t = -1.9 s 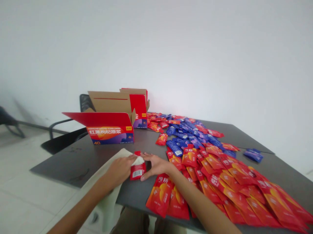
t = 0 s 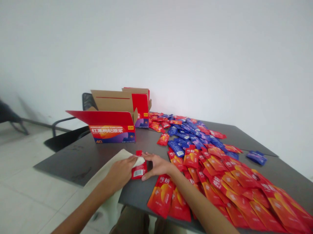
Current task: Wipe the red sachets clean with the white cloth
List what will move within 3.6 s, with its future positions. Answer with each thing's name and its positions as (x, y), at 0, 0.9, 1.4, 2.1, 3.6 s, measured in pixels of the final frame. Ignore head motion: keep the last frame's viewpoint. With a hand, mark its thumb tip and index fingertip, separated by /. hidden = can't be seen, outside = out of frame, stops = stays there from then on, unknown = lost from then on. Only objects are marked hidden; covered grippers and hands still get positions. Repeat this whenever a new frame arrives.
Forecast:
red sachet: (139, 166) (142, 160) (139, 165) stops

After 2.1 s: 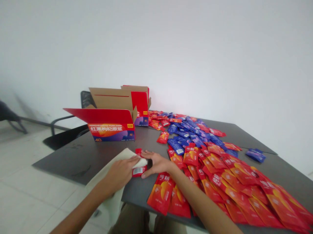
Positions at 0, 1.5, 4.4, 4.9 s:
white cloth: (109, 179) (108, 179) hidden (102, 182)
red sachet: (140, 164) (139, 163) (225, 152) hidden
right hand: (142, 182)/(138, 156) (143, 181)/(137, 158) (217, 145)/(214, 143) (220, 143)/(222, 143)

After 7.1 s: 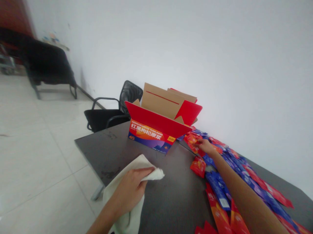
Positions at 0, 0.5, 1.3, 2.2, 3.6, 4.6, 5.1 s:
white cloth: (130, 190) (127, 196) (127, 198) (126, 198) (138, 206) (137, 199) (135, 203)
red sachet: (193, 140) (200, 160) (170, 186) (167, 186) (175, 200) (169, 199) (167, 213)
left hand: (145, 179)/(158, 169) (146, 178)/(158, 170) (146, 177)/(159, 170) (146, 178)/(157, 170) (173, 191)/(188, 189) (167, 188)/(182, 186) (166, 198)/(182, 192)
right hand: (192, 144)/(196, 146) (206, 162)/(202, 158) (174, 178)/(167, 170) (183, 180)/(172, 176) (172, 209)/(168, 183) (171, 210)/(172, 173) (169, 224)/(169, 176)

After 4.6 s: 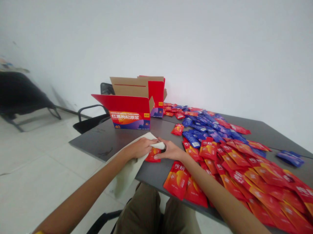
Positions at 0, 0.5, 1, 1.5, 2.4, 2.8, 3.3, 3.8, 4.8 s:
white cloth: (130, 161) (129, 163) (130, 163) (128, 164) (130, 166) (131, 166) (134, 166) (136, 165) (136, 166)
red sachet: (154, 154) (154, 162) (154, 159) (154, 159) (153, 162) (158, 161) (159, 162) (160, 165) (160, 162)
left hand: (151, 147)/(162, 144) (151, 154)/(163, 147) (150, 151)/(160, 145) (146, 144)/(154, 141) (147, 158)/(158, 154) (150, 158)/(162, 152) (152, 161)/(164, 155) (158, 163)/(167, 160) (157, 160)/(165, 155)
right hand: (155, 158)/(155, 139) (155, 166)/(153, 141) (154, 174)/(155, 142) (152, 169)/(148, 139) (153, 171)/(149, 144) (158, 172)/(152, 146) (163, 173)/(153, 146) (164, 173)/(154, 144) (162, 173)/(155, 142)

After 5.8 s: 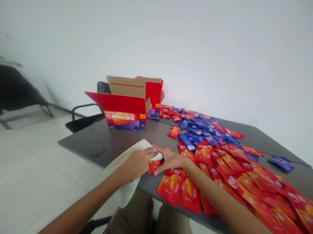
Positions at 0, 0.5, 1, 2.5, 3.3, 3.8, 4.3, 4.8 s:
left hand: (152, 162)/(160, 157) (152, 165)/(161, 160) (152, 168)/(161, 162) (150, 158)/(158, 154) (150, 161)/(159, 156) (150, 160)/(159, 155) (150, 164)/(160, 158) (152, 167)/(161, 160)

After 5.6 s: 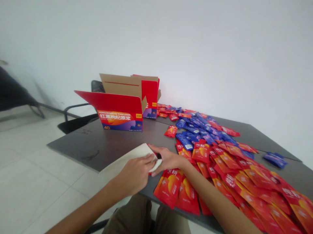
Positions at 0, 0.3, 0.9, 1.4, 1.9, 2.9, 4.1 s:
left hand: (148, 167)/(157, 159) (146, 161)/(154, 155) (148, 167)/(157, 159) (147, 164)/(157, 158) (146, 161)/(155, 155) (147, 162)/(155, 155) (145, 158)/(152, 152)

